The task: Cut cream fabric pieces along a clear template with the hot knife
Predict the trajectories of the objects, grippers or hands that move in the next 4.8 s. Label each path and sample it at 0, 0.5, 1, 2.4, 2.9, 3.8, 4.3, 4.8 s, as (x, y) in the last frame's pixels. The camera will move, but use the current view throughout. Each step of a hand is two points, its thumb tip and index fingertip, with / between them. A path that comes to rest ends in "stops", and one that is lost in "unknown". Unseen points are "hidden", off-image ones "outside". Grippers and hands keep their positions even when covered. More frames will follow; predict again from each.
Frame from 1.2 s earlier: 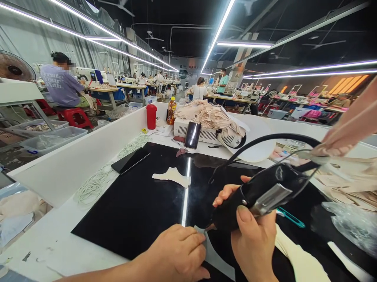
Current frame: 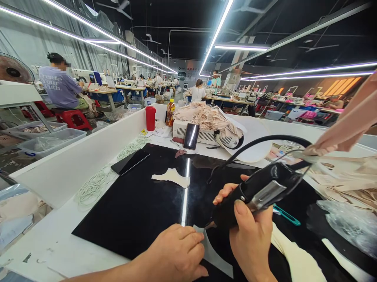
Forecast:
black corded hot knife: (257, 195) (256, 191) (252, 194) (326, 231) (327, 240) (286, 219) (234, 201) (232, 201)
translucent grey curved template: (210, 252) (210, 252) (210, 252) (210, 252) (210, 252) (207, 253) (181, 245) (186, 248)
left hand: (213, 272)/(199, 252) (211, 274)/(199, 252) (211, 275)/(200, 251) (208, 270)/(207, 256) (207, 268)/(207, 255) (200, 261)/(203, 246) (164, 253)/(168, 236) (173, 253)/(175, 242)
right hand: (234, 195)/(243, 181) (232, 194)/(240, 180) (223, 193)/(233, 183) (282, 226)/(286, 207) (283, 231)/(288, 215) (251, 221)/(260, 205) (196, 207)/(207, 194) (195, 208)/(205, 193)

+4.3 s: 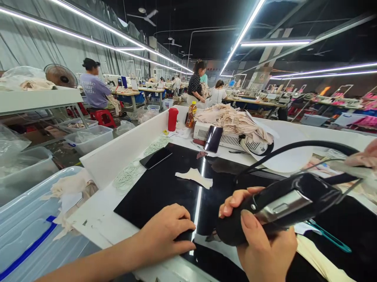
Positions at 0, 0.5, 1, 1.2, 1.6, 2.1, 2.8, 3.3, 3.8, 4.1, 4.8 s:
black corded hot knife: (278, 208) (276, 208) (280, 211) (278, 213) (302, 211) (319, 209) (307, 210) (302, 214) (286, 211) (322, 214) (346, 223)
translucent grey curved template: (211, 244) (216, 248) (216, 248) (216, 248) (226, 250) (232, 247) (228, 243) (228, 243) (228, 243) (232, 244) (224, 234)
left hand: (192, 248)/(195, 232) (201, 250)/(203, 240) (194, 231)/(202, 231) (193, 231)/(203, 233) (190, 237)/(206, 247) (218, 241)/(233, 231) (209, 264)/(235, 234) (206, 264)/(235, 236) (207, 266)/(240, 230) (209, 256)/(220, 242) (202, 227)/(198, 226)
right hand: (240, 207)/(249, 195) (237, 207)/(247, 195) (240, 209)/(249, 197) (238, 210)/(247, 199) (258, 205)/(270, 196) (276, 201)/(291, 195) (261, 203)/(274, 194) (257, 207)/(269, 197) (247, 207)/(255, 198) (274, 207)/(284, 196) (295, 212)/(309, 204)

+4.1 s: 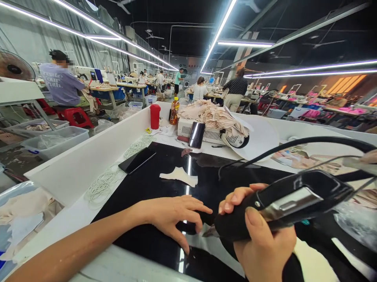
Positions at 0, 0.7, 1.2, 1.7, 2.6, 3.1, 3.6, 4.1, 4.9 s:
black corded hot knife: (282, 206) (299, 210) (284, 202) (281, 202) (278, 208) (293, 227) (293, 224) (290, 199) (298, 206)
translucent grey curved template: (210, 244) (204, 234) (206, 230) (206, 231) (206, 231) (206, 231) (206, 231) (206, 231) (200, 207)
left hand: (191, 257)/(201, 241) (184, 228)/(180, 228) (194, 222)/(196, 221) (208, 256)/(212, 226) (208, 276)/(215, 229) (208, 274)/(216, 227) (208, 270)/(215, 230) (207, 273)/(215, 231) (190, 220)/(192, 229)
right hand: (244, 203)/(252, 191) (261, 206)/(272, 196) (251, 195)/(263, 189) (248, 196)/(261, 190) (244, 205)/(257, 197) (252, 221)/(260, 206) (256, 218)/(263, 208) (258, 191)/(271, 186) (260, 197)/(272, 191)

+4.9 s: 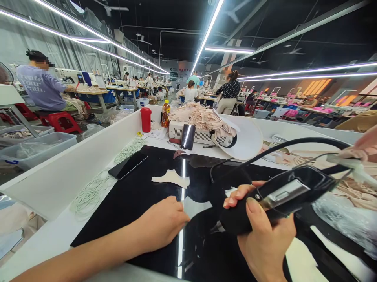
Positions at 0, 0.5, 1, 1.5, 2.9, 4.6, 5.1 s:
black corded hot knife: (276, 199) (250, 190) (247, 191) (249, 201) (263, 193) (265, 176) (303, 184)
translucent grey curved template: (192, 208) (190, 226) (190, 227) (190, 227) (189, 230) (188, 230) (195, 224)
left hand: (183, 222)/(185, 231) (191, 254)/(198, 225) (188, 258)/(197, 225) (187, 263)/(196, 226) (191, 274)/(203, 226) (185, 223)/(187, 218) (193, 225)/(192, 221)
right hand: (244, 194)/(254, 187) (224, 187)/(234, 180) (221, 189)/(231, 182) (220, 200)/(229, 189) (233, 188)/(244, 181) (246, 183)/(256, 173) unknown

